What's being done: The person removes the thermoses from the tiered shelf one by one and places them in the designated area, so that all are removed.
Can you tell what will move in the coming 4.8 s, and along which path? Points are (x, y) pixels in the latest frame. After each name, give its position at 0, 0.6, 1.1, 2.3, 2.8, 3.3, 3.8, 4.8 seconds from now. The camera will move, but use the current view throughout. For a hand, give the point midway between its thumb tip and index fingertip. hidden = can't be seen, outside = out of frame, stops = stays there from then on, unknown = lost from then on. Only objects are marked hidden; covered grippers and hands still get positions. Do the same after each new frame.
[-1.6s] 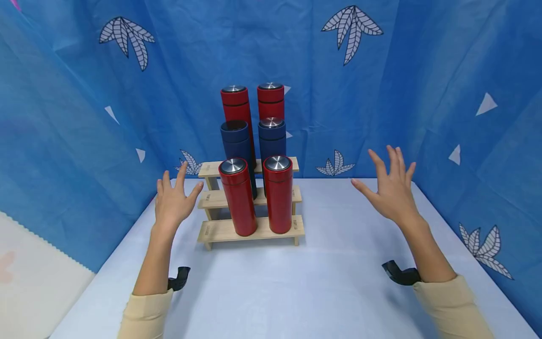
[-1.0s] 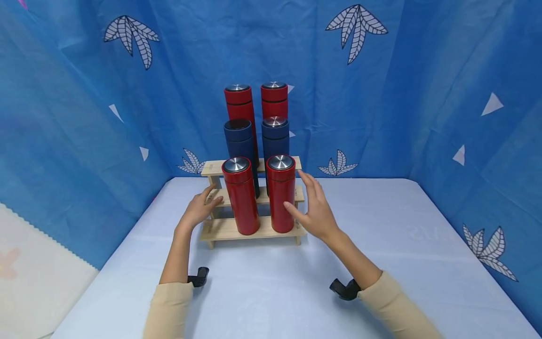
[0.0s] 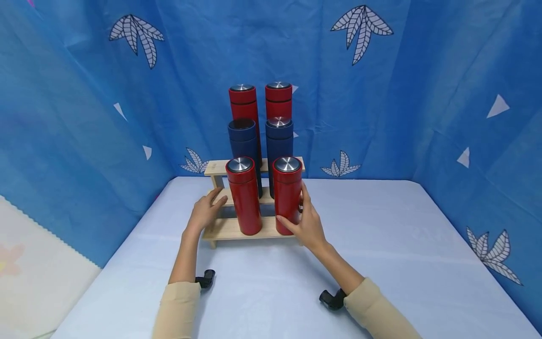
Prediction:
red thermos: (287, 196) (334, 194) (333, 172) (327, 179) stops
right hand: (290, 202) (335, 201) (335, 176) (328, 182) (331, 185) (296, 193) (247, 209) (243, 209)

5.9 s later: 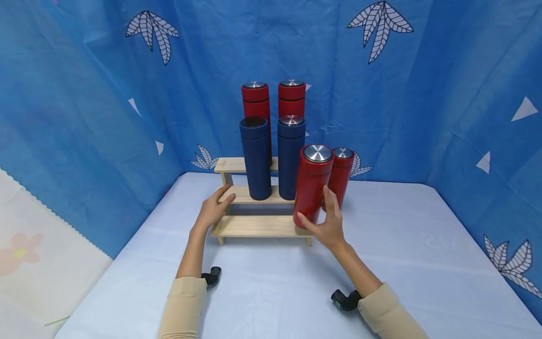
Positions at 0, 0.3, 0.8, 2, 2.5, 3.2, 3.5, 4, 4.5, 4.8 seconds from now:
red thermos: (312, 186) (347, 171) (379, 170) (372, 184) stops
right hand: (311, 201) (346, 186) (379, 181) (376, 193) (375, 193) (374, 192) (380, 188) (374, 171) (310, 158) (295, 161)

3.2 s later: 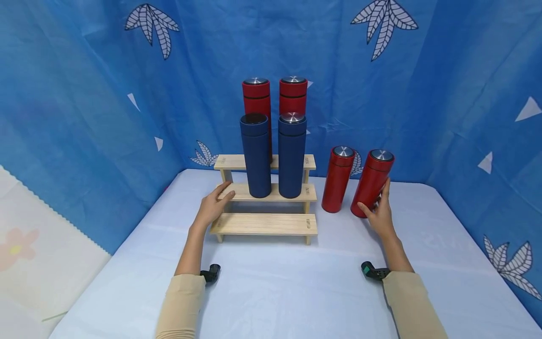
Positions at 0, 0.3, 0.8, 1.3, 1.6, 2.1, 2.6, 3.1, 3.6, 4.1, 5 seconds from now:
blue thermos with silver top: (291, 155) (291, 155) (291, 155) (291, 155) (291, 156) (293, 158) (309, 171) (350, 158) (414, 154) (420, 173) (409, 186)
right hand: (375, 191) (381, 188) (376, 171) (311, 156) (295, 159) (295, 164) (312, 180) (352, 168) (414, 163) (423, 176) (413, 193)

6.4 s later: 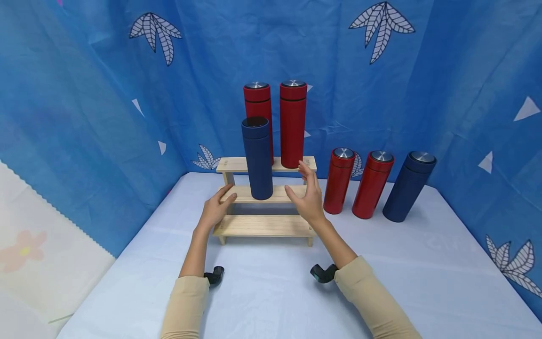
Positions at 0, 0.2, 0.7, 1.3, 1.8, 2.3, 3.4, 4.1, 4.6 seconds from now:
blue thermos with black top: (258, 158) (258, 158) (258, 158) (269, 169) (328, 178) (405, 199) (421, 210) stops
right hand: (293, 174) (280, 169) (260, 155) (271, 169) (333, 182) (411, 201) (432, 210) (377, 187) (319, 142)

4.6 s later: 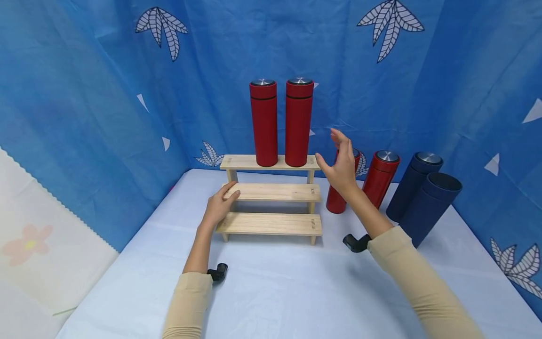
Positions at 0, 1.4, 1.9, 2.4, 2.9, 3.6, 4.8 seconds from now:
red thermos: (298, 122) (304, 131) (338, 167) (386, 190) (387, 201) stops
right hand: (325, 141) (303, 139) (338, 179) (387, 201) (390, 211) (391, 211) (287, 202)

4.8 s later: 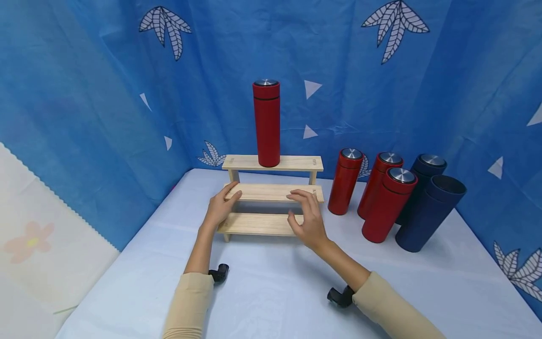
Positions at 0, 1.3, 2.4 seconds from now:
red thermos: (268, 123) (268, 124) (298, 138)
right hand: (289, 203) (270, 126) (301, 147)

